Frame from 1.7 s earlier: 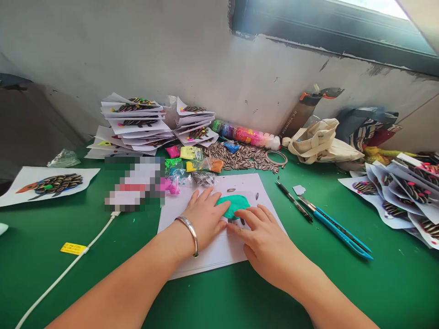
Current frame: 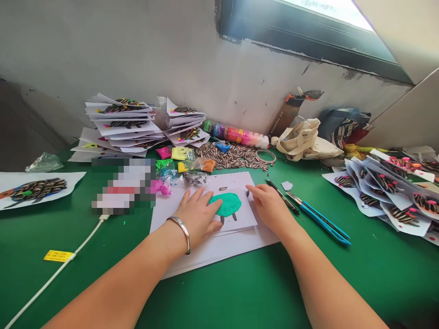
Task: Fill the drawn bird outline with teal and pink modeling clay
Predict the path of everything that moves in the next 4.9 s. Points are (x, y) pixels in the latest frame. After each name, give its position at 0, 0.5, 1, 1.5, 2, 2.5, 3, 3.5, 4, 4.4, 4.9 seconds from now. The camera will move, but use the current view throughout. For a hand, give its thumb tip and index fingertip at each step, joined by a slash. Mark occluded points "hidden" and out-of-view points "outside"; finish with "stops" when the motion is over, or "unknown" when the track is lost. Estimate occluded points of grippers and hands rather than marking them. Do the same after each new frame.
striped sunflower seed: (248, 193) (250, 194) (240, 211) (239, 216) (239, 216) (238, 219) (239, 217) (238, 221) (237, 218) stops
right hand: (258, 196)/(246, 189) (254, 194)/(250, 196) (247, 213)/(241, 214) (244, 219)/(238, 221) (244, 219)/(239, 222) (244, 222)/(240, 226) (246, 221)/(242, 226) (246, 223)/(243, 228) (244, 220)/(238, 224) stops

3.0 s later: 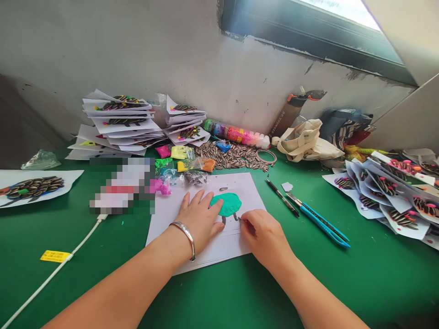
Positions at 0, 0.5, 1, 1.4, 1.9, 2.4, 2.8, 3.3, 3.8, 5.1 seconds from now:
right hand: (246, 222)/(242, 227) (246, 225)/(243, 230) (244, 221)/(238, 225) (244, 220)/(239, 223) (244, 219)/(240, 224) (244, 219)/(239, 223) (250, 214)/(243, 218) (245, 213)/(238, 216) (245, 213)/(238, 216) (246, 218)/(241, 223)

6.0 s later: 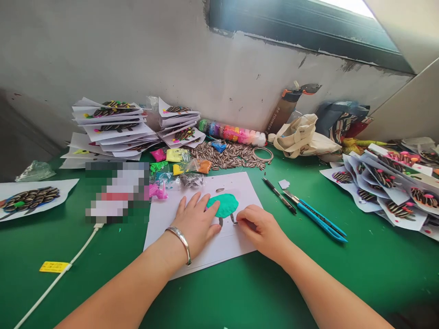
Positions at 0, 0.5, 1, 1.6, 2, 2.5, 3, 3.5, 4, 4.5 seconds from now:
striped sunflower seed: (235, 223) (235, 221) (236, 219) (236, 218) (235, 218) (235, 216) (234, 216) (233, 216) (227, 219) (223, 220)
right hand: (242, 222)/(239, 227) (243, 220)/(238, 225) (244, 218)/(238, 222) (243, 218)/(237, 221) (242, 218)/(236, 222) (242, 216)/(236, 219) (241, 218)/(233, 219) (242, 217)/(233, 218) (234, 220)/(229, 225) (228, 225)/(225, 232)

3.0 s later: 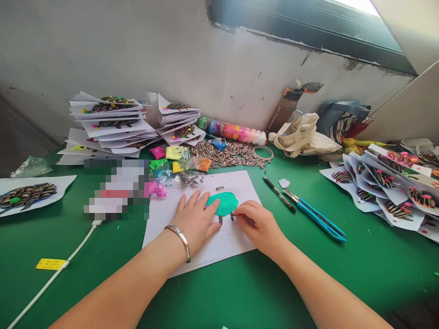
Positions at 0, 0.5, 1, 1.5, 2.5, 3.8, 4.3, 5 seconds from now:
striped sunflower seed: (233, 215) (232, 214) (227, 218) (222, 219) stops
right hand: (241, 217)/(232, 217) (241, 215)/(233, 216) (233, 218)/(229, 223) (228, 224)/(224, 230) (229, 225)/(226, 230) (232, 218)/(227, 222) (229, 223)/(225, 230) (228, 219)/(224, 227)

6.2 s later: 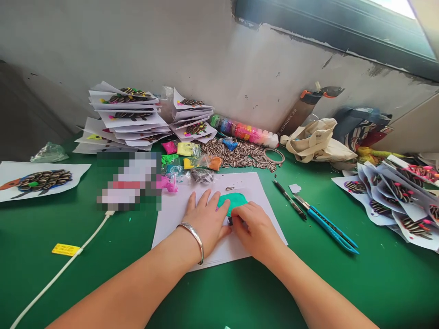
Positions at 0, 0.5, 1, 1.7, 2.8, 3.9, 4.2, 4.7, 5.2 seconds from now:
striped sunflower seed: (230, 218) (231, 217) (231, 217) (236, 219) (250, 204) stops
right hand: (237, 217)/(234, 225) (237, 216)/(234, 224) (238, 217)/(235, 225) (243, 218)/(239, 224) (241, 241)/(233, 222) (240, 240)/(233, 221) (235, 248)/(230, 224) (237, 246)/(232, 224) (239, 245)/(234, 227)

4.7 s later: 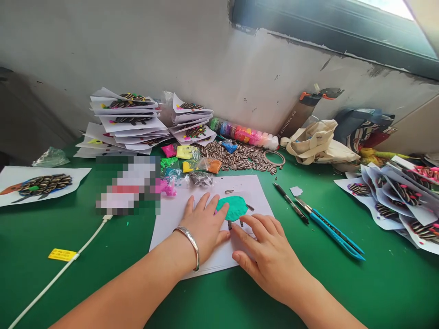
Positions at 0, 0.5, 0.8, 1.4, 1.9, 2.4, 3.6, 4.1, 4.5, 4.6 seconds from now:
right hand: (235, 251)/(231, 228) (237, 251)/(232, 231) (235, 245)/(230, 227) (233, 247)/(227, 226) (232, 249)/(226, 224) (237, 241)/(234, 223) (244, 238)/(238, 223) (239, 243)/(232, 231) (240, 235)/(231, 230) (242, 235)/(231, 232)

